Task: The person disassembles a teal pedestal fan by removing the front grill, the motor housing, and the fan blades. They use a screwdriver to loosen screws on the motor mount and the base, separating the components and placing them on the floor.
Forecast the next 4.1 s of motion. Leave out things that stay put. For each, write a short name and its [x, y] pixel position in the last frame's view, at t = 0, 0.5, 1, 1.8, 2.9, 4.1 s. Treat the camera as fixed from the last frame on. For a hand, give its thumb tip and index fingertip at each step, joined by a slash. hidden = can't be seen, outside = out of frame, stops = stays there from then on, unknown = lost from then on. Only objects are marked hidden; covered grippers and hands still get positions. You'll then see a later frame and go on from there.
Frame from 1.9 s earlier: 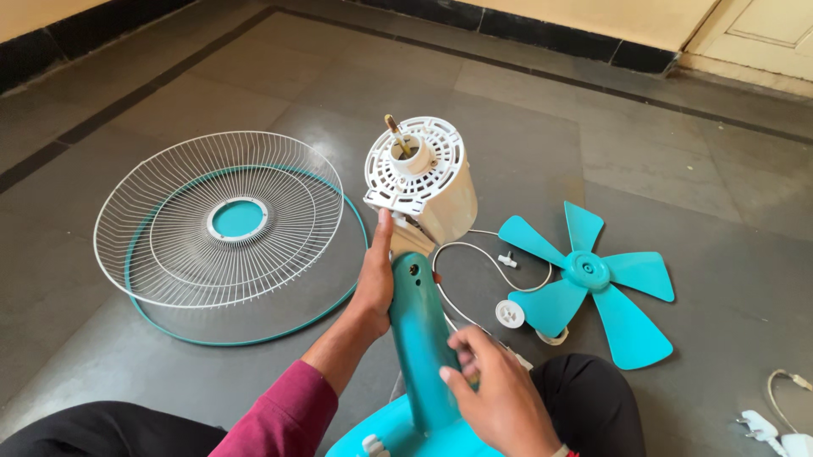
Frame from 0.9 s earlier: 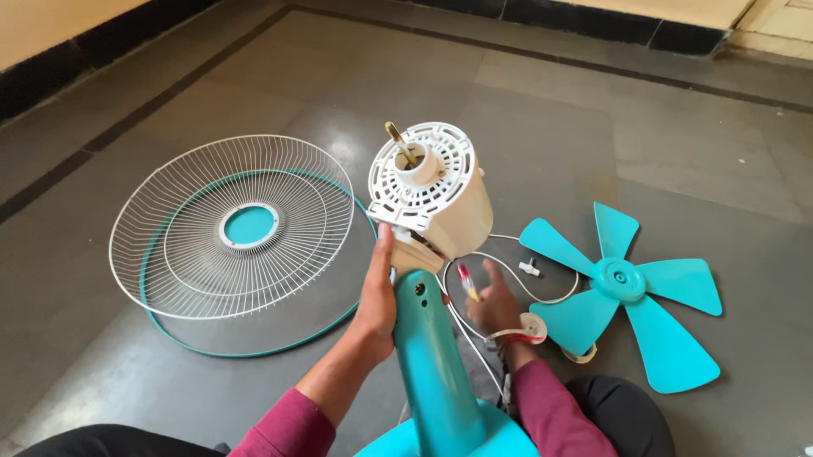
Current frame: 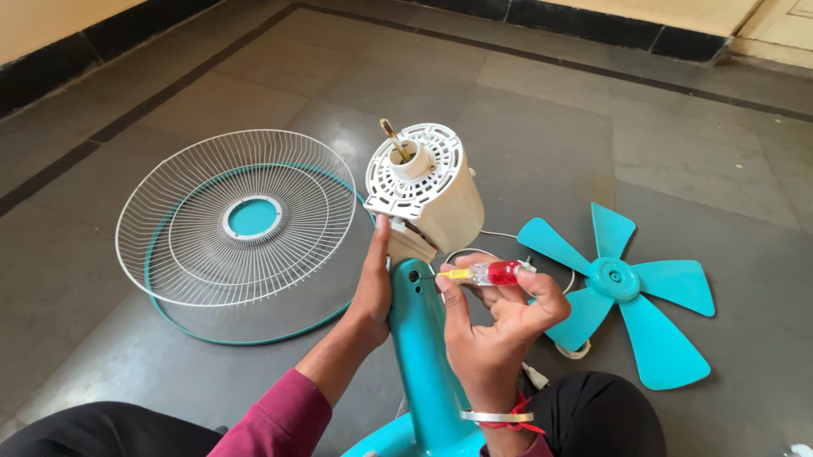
red and yellow tester screwdriver: [470, 274] [466, 278] [456, 274] [455, 281] [455, 266] [460, 273]
left hand: [379, 219]/[430, 238] [379, 218]/[430, 238] [375, 218]/[431, 250] [377, 218]/[425, 239] [370, 221]/[429, 252] [378, 223]/[435, 255]
right hand: [440, 280]/[513, 271] [440, 283]/[509, 278] [464, 280]/[495, 242] [466, 281]/[492, 244] [472, 276]/[490, 251] [475, 278]/[495, 247]

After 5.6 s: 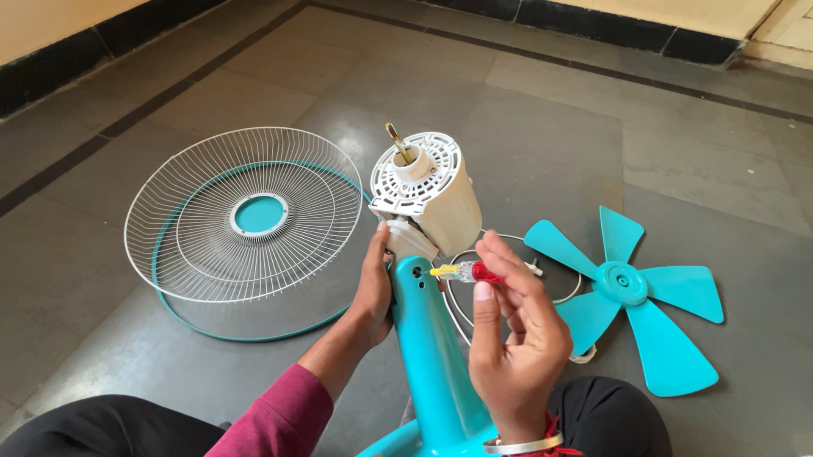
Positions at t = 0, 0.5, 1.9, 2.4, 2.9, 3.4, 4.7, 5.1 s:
teal fan body with white motor housing: [413, 270] [415, 271] [414, 271] [415, 273] [417, 273] [426, 251] [452, 266] [410, 291]
red and yellow tester screwdriver: [459, 272] [450, 278] [498, 272] [459, 308] [455, 312] [473, 319] [489, 309] [458, 335]
left hand: [381, 223]/[438, 256] [381, 222]/[433, 250] [381, 222]/[434, 251] [393, 257]/[417, 266] [396, 264]/[414, 263] [391, 247]/[411, 240] [426, 263]/[429, 268] [378, 306]/[378, 295]
right hand: [476, 285]/[487, 260] [453, 289]/[472, 270] [528, 286]/[552, 267] [432, 292]/[434, 272] [396, 316]/[434, 257] [411, 309]/[447, 266] [449, 300]/[468, 282] [417, 334]/[437, 305]

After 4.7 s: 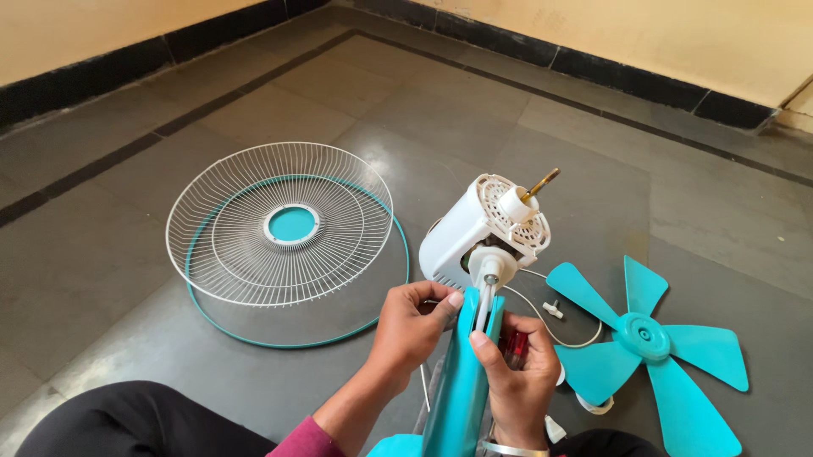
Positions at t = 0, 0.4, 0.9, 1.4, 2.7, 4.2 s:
teal fan body with white motor housing: [483, 302] [443, 321] [451, 327] [463, 299] [446, 310] [445, 314]
red and yellow tester screwdriver: [516, 348] [484, 370] [483, 374] [474, 326] [468, 355] [477, 364]
left hand: [459, 296]/[460, 302] [415, 333]/[416, 323] [434, 314]/[422, 328] [457, 291]/[430, 282] [432, 326]/[418, 319] [418, 329]/[418, 313]
right hand: [478, 335]/[497, 319] [445, 365]/[465, 339] [423, 372]/[467, 341] [429, 316]/[476, 291] [423, 357]/[453, 328] [433, 349]/[458, 322]

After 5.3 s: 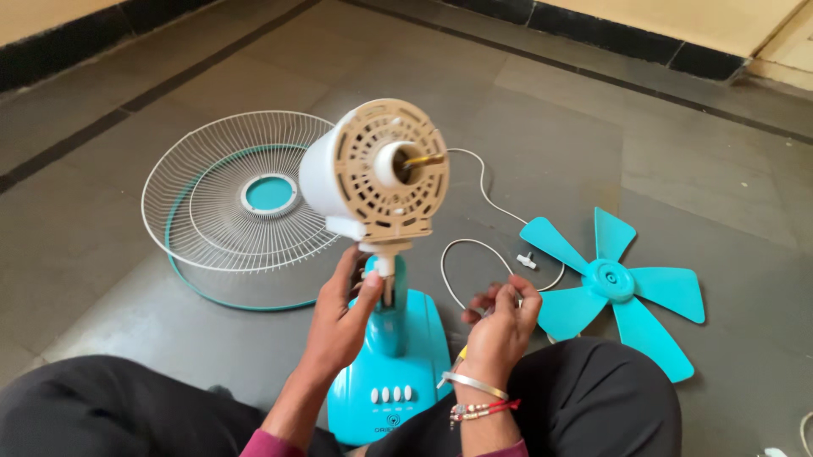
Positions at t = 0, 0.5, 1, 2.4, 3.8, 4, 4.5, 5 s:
teal fan body with white motor housing: [386, 279] [378, 283] [378, 283] [377, 278] [390, 277] [389, 276] [394, 276] [400, 271]
red and yellow tester screwdriver: [465, 350] [465, 324] [482, 303] [490, 254] [474, 258] [477, 255] [477, 255] [479, 264]
left hand: [377, 274]/[374, 241] [403, 314]/[367, 288] [474, 384]/[463, 368] [360, 276]/[362, 278] [365, 274]/[372, 276] [365, 273]/[372, 276] [371, 271]/[374, 271] [373, 269]/[379, 258]
right hand: [506, 285]/[506, 276] [481, 279]/[490, 261] [516, 264]/[503, 258] [517, 244]/[526, 243] [505, 248]/[520, 231] [508, 249]/[520, 229] [499, 249]/[509, 229] [506, 245]/[506, 234]

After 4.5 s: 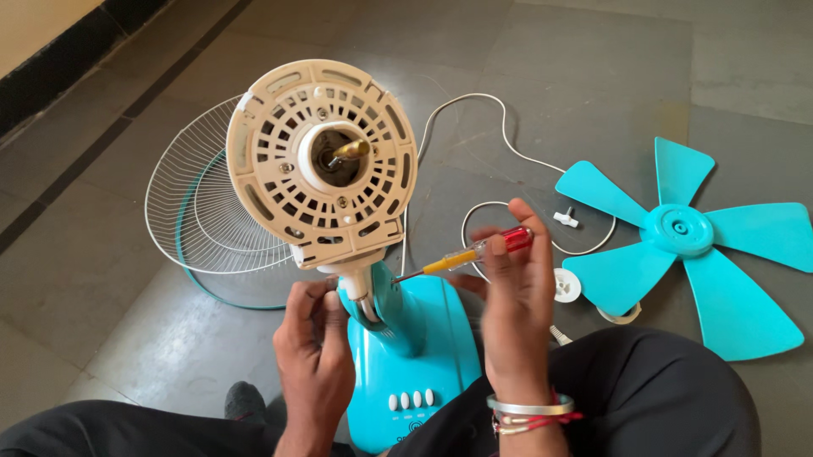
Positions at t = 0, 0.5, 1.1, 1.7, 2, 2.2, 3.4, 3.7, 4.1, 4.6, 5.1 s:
teal fan body with white motor housing: [367, 292] [366, 291] [362, 296] [361, 300] [370, 300] [359, 304] [354, 309] [360, 303] stops
red and yellow tester screwdriver: [466, 255] [471, 265] [475, 268] [491, 263] [488, 262] [488, 262] [472, 270] [473, 260] [471, 265] stops
left hand: [335, 294]/[341, 291] [329, 296]/[336, 280] [325, 302]/[327, 292] [330, 309]/[329, 306] [328, 283]/[344, 307] [307, 282]/[329, 314] [332, 346]/[333, 344] outside outside outside outside
right hand: [492, 246]/[507, 211] [502, 237]/[504, 218] [522, 249]/[515, 232] [519, 243]/[529, 220] [511, 253]/[533, 219] [511, 255]/[534, 224] [497, 253]/[509, 229] [498, 251]/[507, 224] [500, 255]/[510, 225] [502, 257]/[511, 226] [504, 266]/[514, 235]

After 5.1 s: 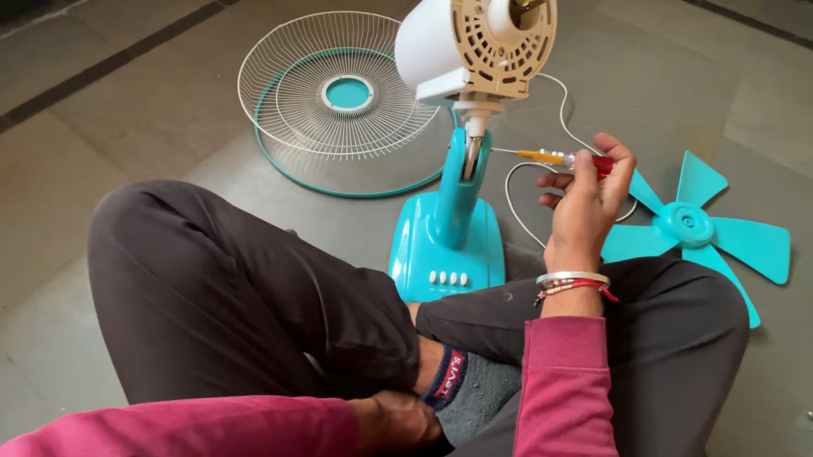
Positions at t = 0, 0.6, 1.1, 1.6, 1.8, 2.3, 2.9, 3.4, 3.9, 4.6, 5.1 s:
teal fan body with white motor housing: [470, 147] [470, 147] [470, 147] [470, 147] [470, 147] [470, 147] [494, 136] [517, 111] [471, 150] [476, 151] [478, 142]
red and yellow tester screwdriver: [554, 157] [593, 172] [606, 248] hidden hidden hidden [602, 136] [609, 114] [581, 165] [568, 171] [548, 210]
left hand: [421, 437]/[419, 438] [460, 319]/[455, 314] [537, 227]/[537, 220] [533, 209]/[528, 198] [522, 222]/[523, 222] [378, 55]/[414, 71] outside outside [492, 167]/[467, 143] [492, 163]/[470, 129] [477, 118]/[423, 69]
right hand: [585, 156]/[597, 139] [628, 172]/[648, 152] [598, 198]/[614, 184] [551, 204]/[550, 197] [560, 174]/[562, 169] [543, 190]/[552, 172] [617, 38]/[561, 70] [610, 4]/[552, 1] [610, 47]/[567, 40] [600, 56]/[560, 48] [545, 119]/[521, 122]

